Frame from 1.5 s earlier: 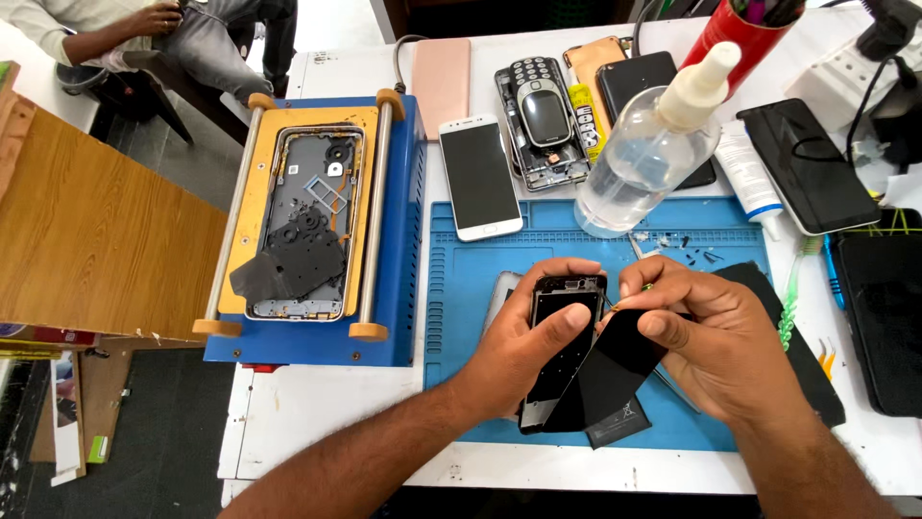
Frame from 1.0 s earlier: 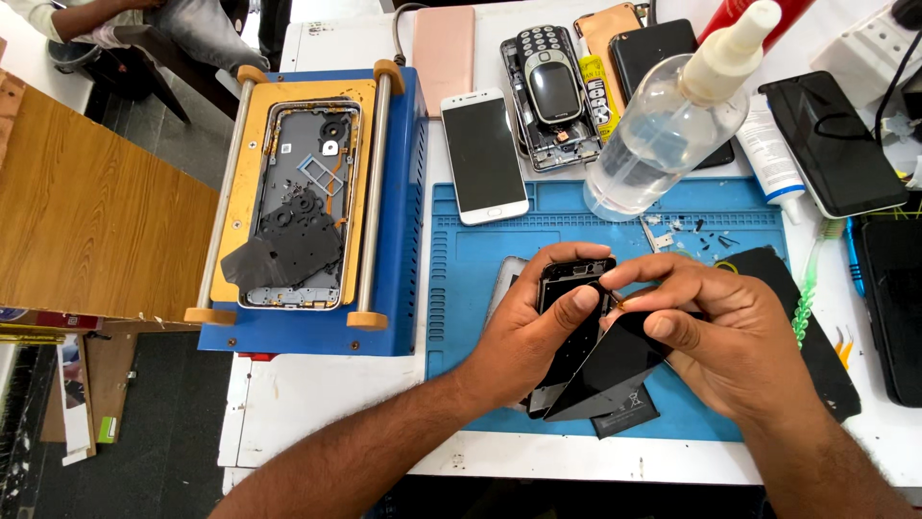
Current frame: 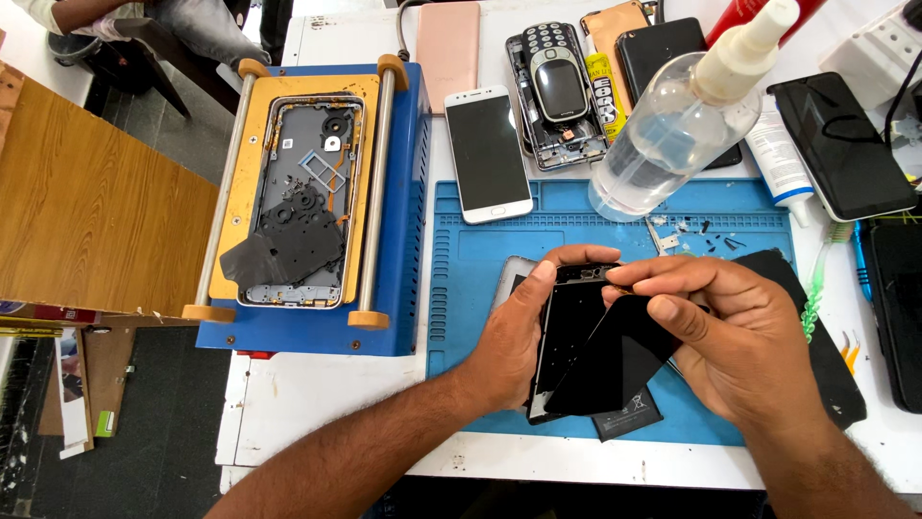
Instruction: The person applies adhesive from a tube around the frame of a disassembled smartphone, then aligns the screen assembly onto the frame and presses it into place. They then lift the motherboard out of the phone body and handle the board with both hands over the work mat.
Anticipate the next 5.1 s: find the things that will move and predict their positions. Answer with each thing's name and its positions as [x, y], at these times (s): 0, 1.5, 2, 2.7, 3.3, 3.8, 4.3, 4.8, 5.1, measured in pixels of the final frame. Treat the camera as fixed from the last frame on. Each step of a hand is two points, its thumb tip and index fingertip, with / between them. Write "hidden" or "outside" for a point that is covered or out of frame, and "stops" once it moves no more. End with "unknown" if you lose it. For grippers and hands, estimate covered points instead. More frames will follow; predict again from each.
smartphone frame with green motherboard: [568, 337] [557, 333] [557, 343] [581, 349] [543, 309] [535, 300] [550, 312] [581, 309] [623, 295]
black phone screen assembly: [615, 356] [609, 355] [611, 358] [631, 352] [639, 340] [789, 334] [637, 340] [647, 363] [647, 363]
left hand: [543, 257]/[611, 261] [572, 287]/[605, 264] [551, 269]/[615, 272] [601, 310]/[606, 254] [538, 258]/[575, 225] [507, 239]/[559, 208] [524, 239]/[563, 202] [580, 271]/[566, 219] [604, 305]/[564, 203]
right hand: [662, 302]/[653, 290] [631, 310]/[620, 282] [631, 310]/[618, 277] [668, 300]/[659, 274] [695, 283]/[708, 265] [785, 264]/[802, 249] [636, 269]/[639, 251] [592, 338]/[620, 249] [616, 313]/[659, 217]

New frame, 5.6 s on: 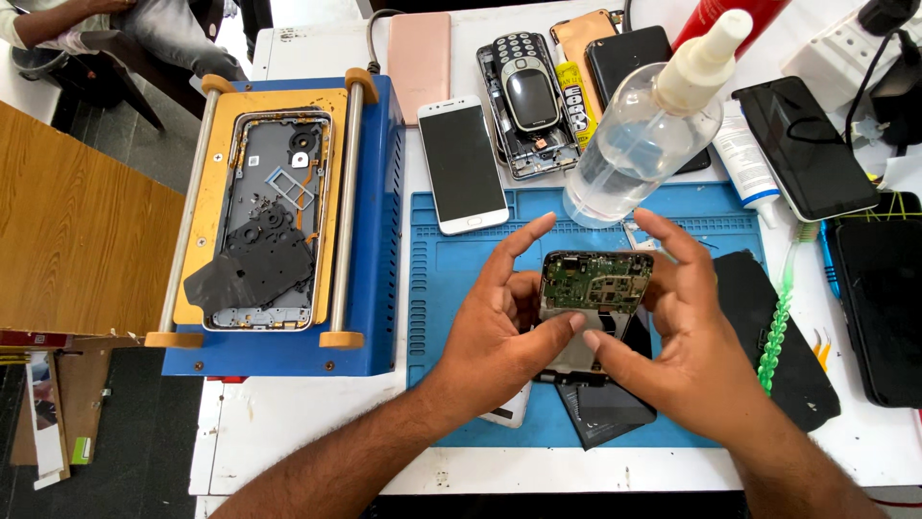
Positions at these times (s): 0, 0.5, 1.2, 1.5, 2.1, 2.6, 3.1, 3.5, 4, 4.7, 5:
smartphone frame with green motherboard: [591, 310] [599, 316] [596, 315] [596, 321] [592, 326] [590, 330] [589, 336] [589, 343] [606, 325] [601, 323] [590, 326]
left hand: [580, 323]/[550, 221] [583, 330]/[567, 234] [581, 327]/[570, 236] [587, 334]/[580, 235] [574, 332]/[578, 240] [554, 308]/[573, 247] [550, 313]/[566, 253] [552, 315]/[564, 257] [609, 363]/[579, 228] [611, 358]/[581, 233] [645, 396]/[545, 226]
right hand: [595, 339]/[645, 219] [671, 296]/[684, 270] [667, 294]/[668, 272] [671, 288]/[665, 277] [659, 288]/[653, 273] [649, 291]/[643, 279] [640, 295]/[639, 282] [638, 300]/[633, 284] [666, 284]/[664, 271] [665, 292]/[662, 283] [634, 299]/[649, 280]

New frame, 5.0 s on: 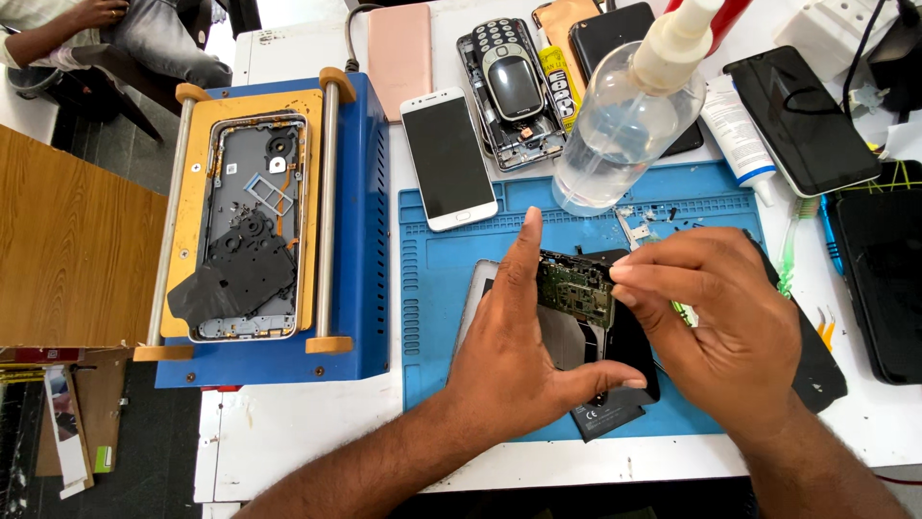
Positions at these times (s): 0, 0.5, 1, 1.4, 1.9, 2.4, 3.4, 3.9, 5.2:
smartphone frame with green motherboard: [573, 320] [543, 321] [499, 303] [495, 303] [477, 317] [448, 330] [451, 343] [457, 349] [484, 354]
black phone screen assembly: [625, 346] [625, 346] [603, 336] [605, 324] [730, 378] [547, 429] [530, 404] [519, 408] [551, 381]
left hand: [633, 389]/[523, 219] [585, 334]/[507, 202] [482, 246]/[496, 190] [409, 239]/[489, 181] [387, 257]/[467, 191] [345, 283]/[436, 198] [370, 321]/[459, 218] [383, 324]/[458, 220] [432, 324]/[483, 225]
right hand: [618, 290]/[630, 270] [642, 277]/[673, 223] [589, 309]/[634, 256] [579, 339]/[626, 247] [737, 428]/[818, 288] [536, 460]/[622, 371] [527, 434]/[612, 333] [528, 444]/[601, 337] [556, 400]/[639, 290]

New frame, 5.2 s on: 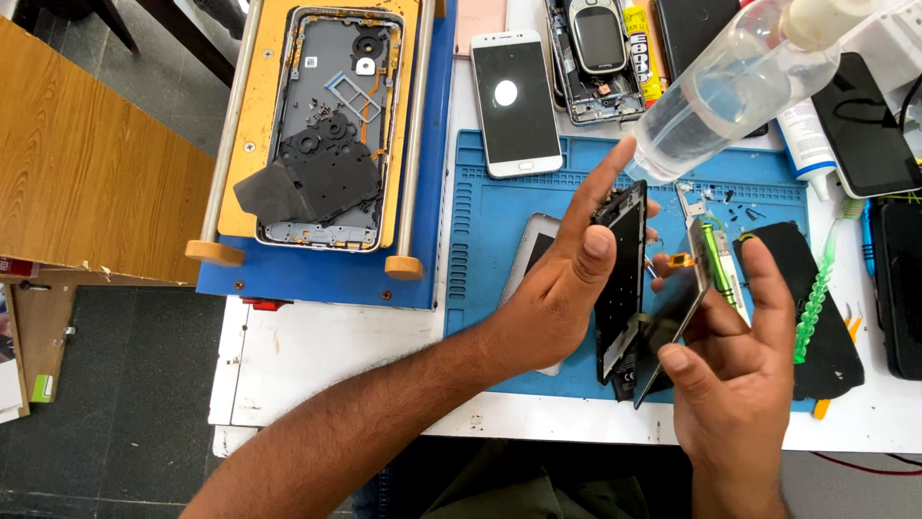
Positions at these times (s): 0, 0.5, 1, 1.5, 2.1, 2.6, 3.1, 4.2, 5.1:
smartphone frame with green motherboard: [621, 281] [616, 281] [609, 280] [608, 276] [609, 276] [615, 291] [638, 308] [672, 303] [644, 289]
black phone screen assembly: [671, 320] [661, 338] [655, 340] [648, 349] [648, 346] [668, 340] [678, 345] [695, 349] [676, 312]
left hand: [591, 236]/[623, 153] [582, 224]/[617, 150] [576, 220]/[616, 148] [572, 215]/[617, 148] [576, 217]/[621, 153] [581, 221]/[631, 157] [617, 253]/[670, 184] [674, 278]/[685, 179] [661, 294]/[687, 189]
right hand: [661, 343]/[748, 248] [637, 365]/[718, 256] [651, 346]/[690, 266] [666, 333]/[684, 272] [685, 322]/[689, 282] [711, 311]/[689, 284] [719, 316]/[759, 234] [741, 329]/[744, 230] [673, 324]/[736, 238]

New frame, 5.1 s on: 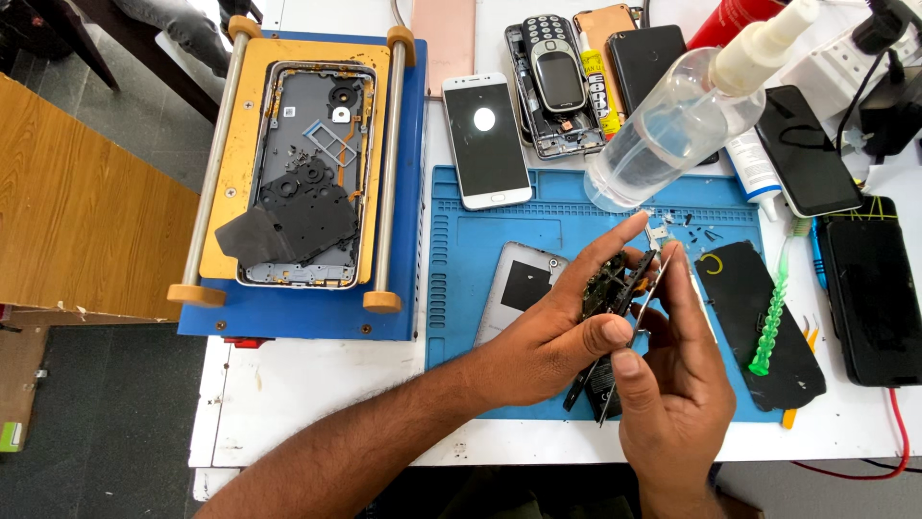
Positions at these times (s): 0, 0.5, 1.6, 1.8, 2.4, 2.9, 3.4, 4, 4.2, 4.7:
smartphone frame with green motherboard: [601, 317] [601, 319] [605, 301] [604, 301] [606, 306] [589, 302] [583, 287] stops
black phone screen assembly: [632, 336] [629, 331] [623, 308] [622, 308] [624, 310] [599, 294] [598, 274] stops
left hand: [611, 323]/[635, 223] [594, 301]/[623, 211] [591, 293]/[618, 208] [595, 297]/[622, 215] [605, 297]/[642, 232] [508, 206]/[565, 204] [496, 207]/[536, 212] stops
right hand: [629, 348]/[682, 266] [619, 351]/[664, 284] [598, 340]/[639, 276] [602, 339]/[635, 277] [599, 345]/[626, 281] [697, 383]/[700, 340] [625, 325]/[593, 303] [653, 339]/[617, 318] [657, 335]/[627, 318] [645, 337]/[625, 330]

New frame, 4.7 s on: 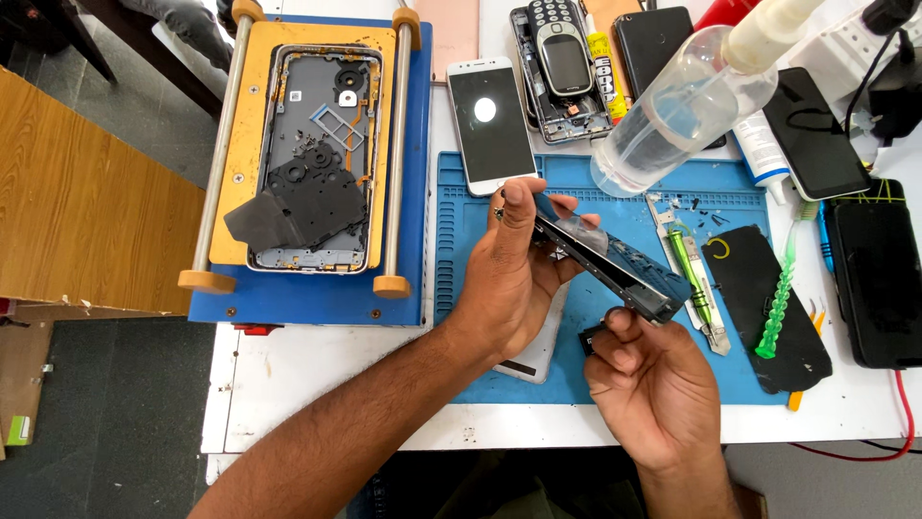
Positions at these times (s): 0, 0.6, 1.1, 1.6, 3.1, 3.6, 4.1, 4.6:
smartphone frame with green motherboard: [591, 265] [599, 272] [601, 263] [607, 270] [578, 299] [595, 307] [598, 304] [566, 282]
black phone screen assembly: [605, 252] [615, 255] [608, 256] [614, 265] [583, 296] [601, 306] [600, 303] [569, 280]
left hand: [504, 190]/[543, 188] [509, 187]/[547, 185] [506, 182]/[553, 179] [521, 190]/[564, 186] [543, 198]/[639, 196] [550, 201]/[651, 207] [592, 228]/[646, 206] [542, 195]/[591, 172]
right hand: [655, 319]/[635, 312] [611, 316]/[590, 316] [594, 340]/[577, 310] [647, 335]/[697, 319] [540, 422]/[564, 272] [571, 424]/[617, 259] [595, 446]/[638, 298] [591, 498]/[619, 364]

